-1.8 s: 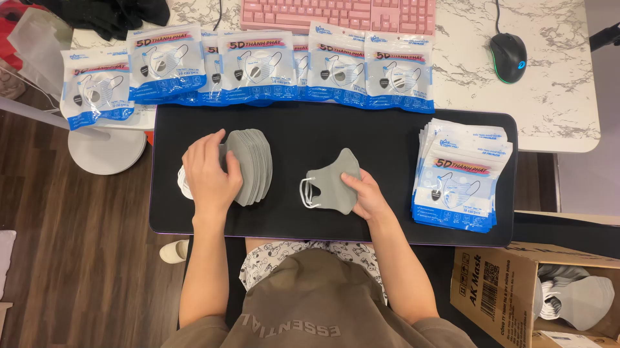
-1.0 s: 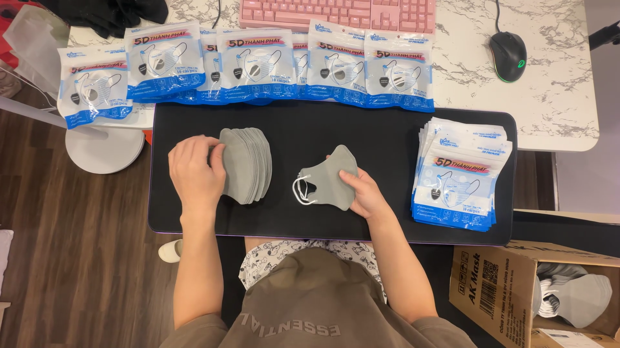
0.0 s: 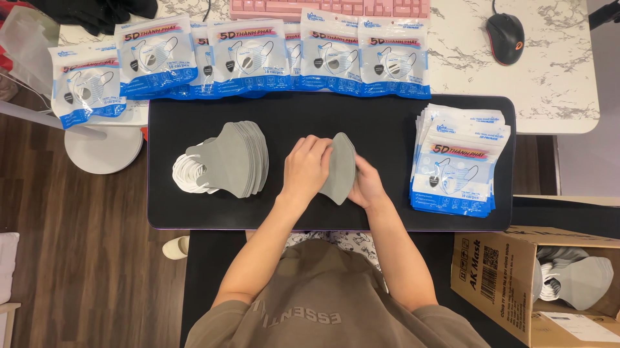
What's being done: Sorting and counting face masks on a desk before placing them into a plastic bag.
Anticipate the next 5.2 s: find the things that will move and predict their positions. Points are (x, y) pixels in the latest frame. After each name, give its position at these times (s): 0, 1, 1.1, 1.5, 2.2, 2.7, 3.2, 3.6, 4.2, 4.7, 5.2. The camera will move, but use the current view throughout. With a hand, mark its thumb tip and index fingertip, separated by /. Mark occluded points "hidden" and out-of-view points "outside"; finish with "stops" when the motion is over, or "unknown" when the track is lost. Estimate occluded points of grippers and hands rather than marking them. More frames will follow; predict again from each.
small bunch of grey face masks: (336, 172) (335, 169) (336, 168) (326, 170) (324, 168) (326, 168) (328, 167) (327, 168) (334, 166) stops
grey face mask: (223, 161) (223, 161) (223, 161) (223, 161) (223, 161) (227, 162) (277, 152) (199, 155) (293, 176) (335, 167) hidden
left hand: (328, 148)/(329, 145) (328, 149)/(327, 146) (329, 150)/(328, 144) (252, 146)/(255, 136) (224, 140)/(215, 133) (209, 137)/(209, 140) (276, 152)/(280, 148) (178, 151)/(166, 149) (277, 157)/(273, 144) (331, 145)/(331, 140) (331, 145)/(330, 141)
right hand: (350, 153)/(336, 150) (337, 165)/(332, 155) (337, 165)/(332, 154) (333, 164)/(329, 153) (332, 163)/(327, 154) (333, 162)/(329, 153) (335, 161)/(330, 151) (335, 161)/(330, 151) (335, 161)/(329, 151) (348, 154)/(332, 149) (335, 167)/(332, 155)

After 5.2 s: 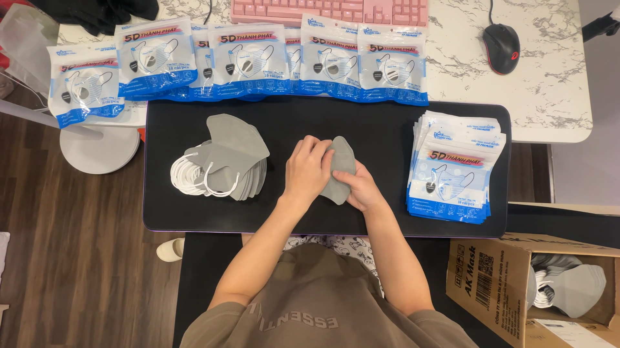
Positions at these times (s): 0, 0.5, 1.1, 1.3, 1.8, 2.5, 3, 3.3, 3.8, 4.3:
grey face mask: (233, 146) (233, 146) (233, 142) (232, 147) (333, 173) hidden hidden hidden hidden hidden
left hand: (329, 149)/(328, 145) (284, 144)/(281, 131) (216, 131)/(202, 129) (217, 136)/(215, 132) (334, 150)/(334, 143) (336, 152)/(329, 143) (289, 149)/(281, 137) (215, 139)/(215, 124) (220, 138)/(220, 133) (220, 137)/(219, 133)

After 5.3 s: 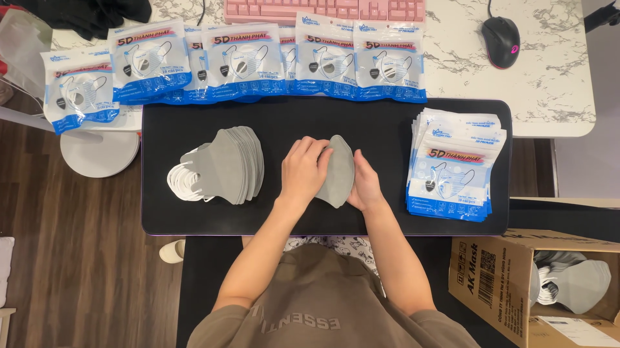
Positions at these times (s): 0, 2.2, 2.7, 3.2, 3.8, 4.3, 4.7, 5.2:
small bunch of grey face masks: (334, 173) (322, 174) (321, 173) (322, 172) (335, 173) (335, 172) (328, 172) (322, 172)
grey face mask: (218, 167) (218, 167) (218, 167) (225, 167) (333, 173) hidden hidden hidden
left hand: (329, 149)/(327, 146) outside (233, 154)/(217, 130) (213, 143)/(216, 139) (329, 154)/(327, 148) (329, 151)/(326, 147) (315, 156)/(309, 144) (223, 144)/(217, 128)
right hand: (356, 147)/(331, 148) (332, 172)/(326, 155) (331, 170)/(328, 158) (331, 170)/(328, 157) (340, 164)/(331, 158) (332, 170)/(329, 157) stops

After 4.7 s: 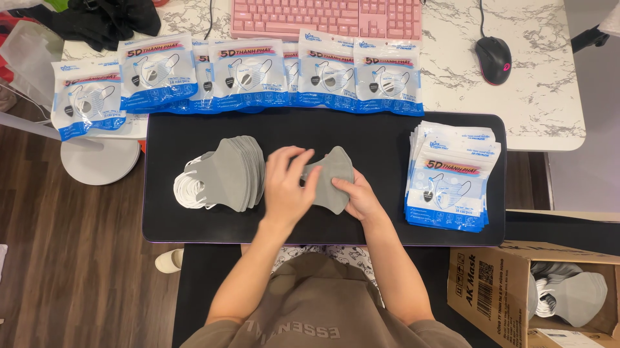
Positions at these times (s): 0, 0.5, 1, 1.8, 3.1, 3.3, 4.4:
grey face mask: (221, 175) (221, 175) (231, 173) (231, 174) (336, 174) hidden hidden
left hand: (316, 165)/(311, 152) (227, 151)/(222, 136) (228, 153)/(218, 140) (216, 150)/(214, 149) (336, 150)/(333, 147) (336, 150)/(333, 147) (228, 153)/(215, 142)

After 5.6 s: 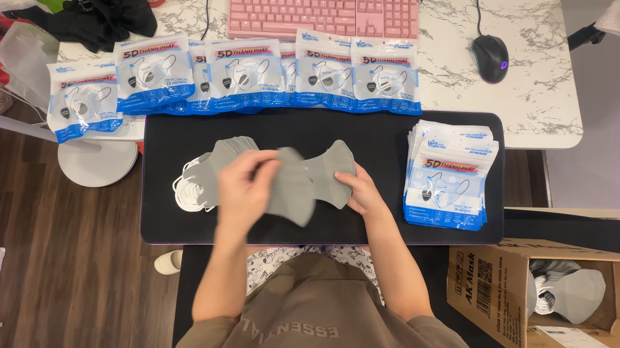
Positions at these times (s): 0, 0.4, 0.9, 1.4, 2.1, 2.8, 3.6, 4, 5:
grey face mask: (288, 187) (336, 177) hidden hidden hidden hidden hidden hidden hidden
grey face mask: hidden (225, 176) (225, 176) (225, 176) (225, 176) (229, 176) (309, 183) (335, 176) hidden
left hand: (276, 159)/(278, 157) (331, 154)/(330, 152) (332, 152)/(329, 149) (309, 161)/(310, 153) (218, 157)/(221, 142) (216, 154)/(211, 154) (301, 162)/(299, 153) (328, 156)/(327, 150) (428, 184)/(405, 174)

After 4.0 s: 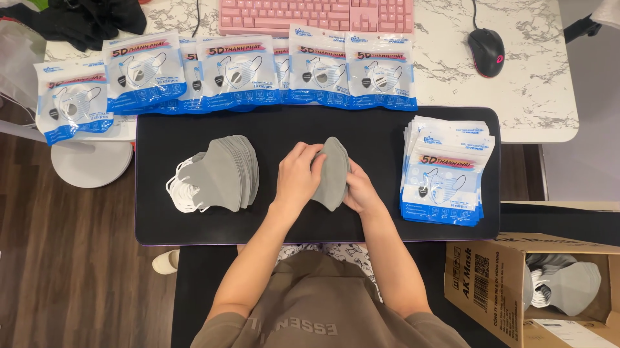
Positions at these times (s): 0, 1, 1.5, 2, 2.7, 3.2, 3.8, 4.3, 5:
small bunch of grey face masks: (334, 175) (320, 173) (321, 170) (359, 178) (350, 193) (348, 198) (339, 205) (336, 192) (331, 198)
blue and white plastic mask bag: (443, 181) (443, 181) (431, 172) (314, 185) (293, 188) (296, 181) (311, 182) (326, 179) (327, 196)
left hand: (322, 154)/(322, 147) (424, 180)/(401, 171) (409, 166)/(404, 155) (337, 157)/(325, 154) (321, 192)/(323, 190) (326, 202)/(332, 193) (336, 211)/(354, 195) (362, 233)/(366, 210) (331, 238)/(355, 205)
right hand: (334, 170)/(328, 159) (329, 174)/(329, 157) (334, 172)/(334, 157) (337, 180)/(344, 166) (348, 194)/(347, 190) (337, 207)/(341, 204) (331, 213)/(342, 215) (333, 206)/(345, 201) (343, 202)/(357, 182)

